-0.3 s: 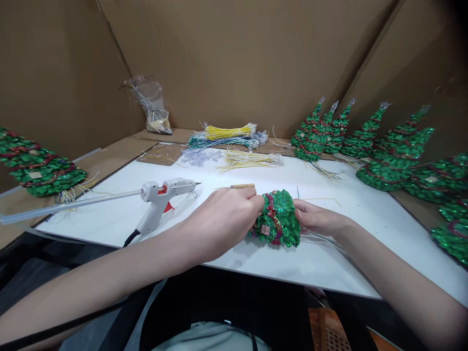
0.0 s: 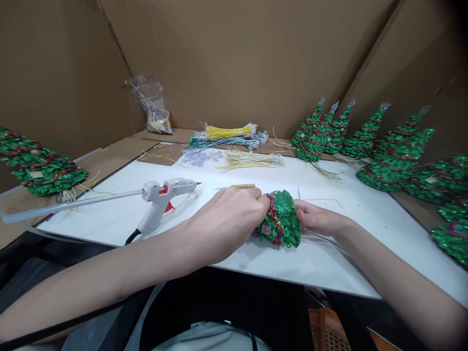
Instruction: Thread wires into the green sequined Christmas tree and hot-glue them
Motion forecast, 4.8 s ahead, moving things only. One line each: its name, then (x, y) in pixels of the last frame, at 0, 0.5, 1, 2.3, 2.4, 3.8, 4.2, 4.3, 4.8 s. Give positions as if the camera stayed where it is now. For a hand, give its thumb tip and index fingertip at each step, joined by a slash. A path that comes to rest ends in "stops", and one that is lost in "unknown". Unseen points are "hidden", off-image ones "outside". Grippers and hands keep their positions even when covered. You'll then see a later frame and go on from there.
left hand: (256, 210)/(253, 219) (248, 206)/(244, 214) (256, 206)/(250, 214) (259, 209)/(255, 217) (260, 209)/(256, 218) (255, 210)/(256, 216) (258, 210)/(252, 214) (256, 212)/(249, 211) (256, 209)/(247, 217)
right hand: (296, 214)/(283, 224) (301, 220)/(275, 225) (302, 220)/(275, 227) (302, 222)/(268, 224) (302, 222)/(268, 223) (301, 221)/(277, 228) (302, 221)/(273, 227) (301, 222)/(269, 226) (302, 222)/(269, 226)

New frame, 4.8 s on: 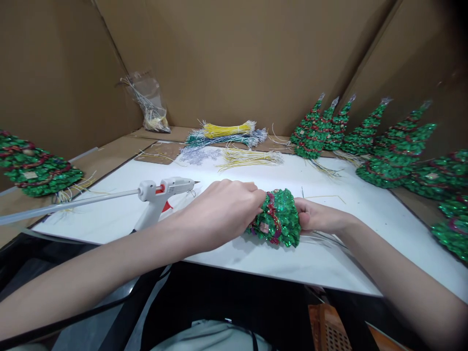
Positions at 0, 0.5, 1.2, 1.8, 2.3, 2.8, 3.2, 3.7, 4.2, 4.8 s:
green sequined Christmas tree: (271, 216) (269, 215) (267, 215) (268, 215) (263, 213) (265, 213) (266, 212) (263, 212) stops
left hand: (255, 207)/(246, 216) (250, 203)/(245, 211) (251, 204)/(248, 210) (256, 204)/(246, 212) (247, 200)/(240, 202) (251, 198)/(237, 205) (253, 200)/(240, 207) (241, 194)/(234, 202) (246, 193)/(237, 203) (237, 192)/(237, 198)
right hand: (302, 220)/(268, 225) (300, 220)/(282, 228) (297, 219)/(270, 224) (297, 220)/(267, 222) (292, 217)/(278, 223) (291, 217)/(281, 222) (288, 214)/(277, 222) (289, 203)/(298, 219) (289, 204)/(299, 219) (287, 198)/(299, 222)

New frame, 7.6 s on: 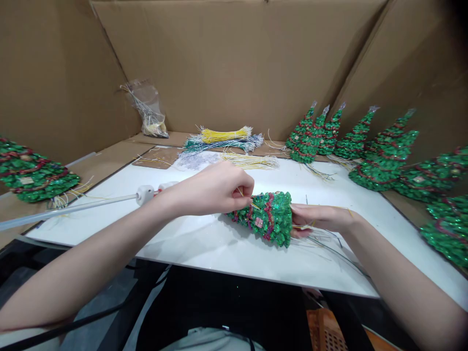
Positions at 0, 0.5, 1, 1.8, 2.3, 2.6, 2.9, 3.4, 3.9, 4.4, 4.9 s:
thin yellow wire: (255, 206) (313, 226) (313, 230) (313, 228) (320, 229) (322, 230) (324, 230) (326, 229) (329, 235) (331, 240) (332, 243)
left hand: (244, 199)/(242, 207) (254, 204)/(247, 205) (246, 196)/(243, 199) (240, 203)/(244, 209) (249, 204)/(246, 211) (253, 206)/(248, 211) (248, 199)/(244, 201) (249, 201)/(240, 208) (249, 203)/(245, 209) stops
right hand: (287, 208)/(289, 235) (301, 200)/(287, 228) (308, 227)/(283, 227) (302, 218)/(290, 221) (302, 214)/(282, 227) (295, 211)/(291, 227) (289, 209)/(299, 228) (287, 209)/(298, 229) (288, 208)/(297, 229) (288, 207)/(297, 231) (288, 208)/(299, 232)

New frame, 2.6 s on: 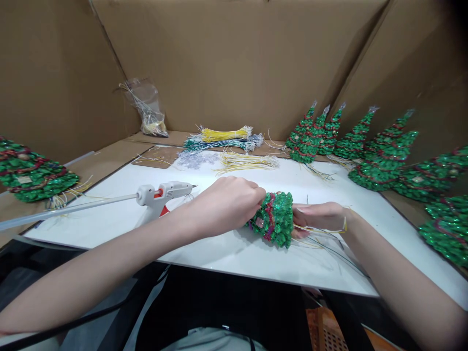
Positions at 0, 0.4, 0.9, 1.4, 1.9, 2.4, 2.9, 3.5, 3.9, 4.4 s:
thin yellow wire: (323, 230) (326, 230) (327, 229) (331, 235) (332, 241) (333, 244) (334, 244) (334, 247) (336, 244) (335, 242)
left hand: (254, 206)/(249, 211) (249, 199)/(245, 202) (250, 201)/(241, 209) (250, 203)/(246, 209) (253, 202)/(248, 210) (253, 204)/(244, 212) (247, 201)/(246, 208) (254, 209)/(244, 212) stops
right hand: (296, 211)/(292, 228) (290, 209)/(300, 228) (288, 209)/(299, 230) (288, 208)/(297, 229) (288, 207)/(298, 231) (289, 208)/(299, 232) (289, 208)/(300, 232) (277, 219)/(282, 227) (274, 218)/(287, 229) (275, 219)/(293, 230)

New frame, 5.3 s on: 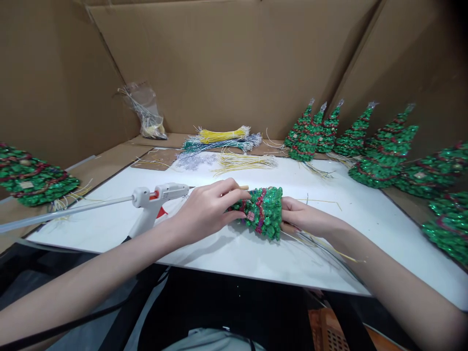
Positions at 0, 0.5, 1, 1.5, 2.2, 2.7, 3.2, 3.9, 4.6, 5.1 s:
white hot glue gun: (154, 201) (154, 201) (153, 201) (151, 207) (205, 238) (208, 242) stops
left hand: (245, 212)/(248, 200) (161, 249)/(162, 249) (160, 218)/(156, 216) (171, 220)/(175, 210) (204, 241)/(207, 241) (196, 246)/(205, 244) unknown
right hand: (265, 215)/(261, 222) (264, 216)/(274, 223) (264, 214)/(278, 225) (264, 216)/(279, 225) (263, 213)/(275, 225) (263, 213)/(273, 224) (263, 212)/(276, 225) (262, 211)/(274, 225) stops

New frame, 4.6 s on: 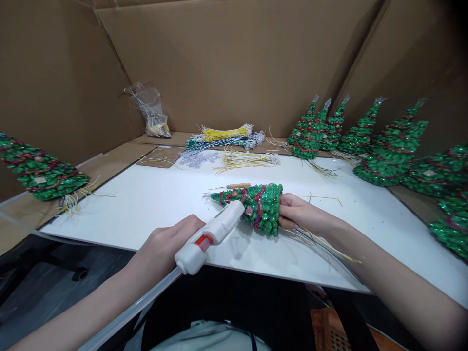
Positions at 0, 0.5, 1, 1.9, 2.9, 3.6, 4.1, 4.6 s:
white hot glue gun: (208, 238) (208, 237) (209, 237) hidden (200, 234) (155, 193) (152, 194) (152, 197)
thin yellow wire: (328, 247) (327, 247) (328, 247) (328, 248) (327, 247) (328, 243) (327, 239) (320, 240)

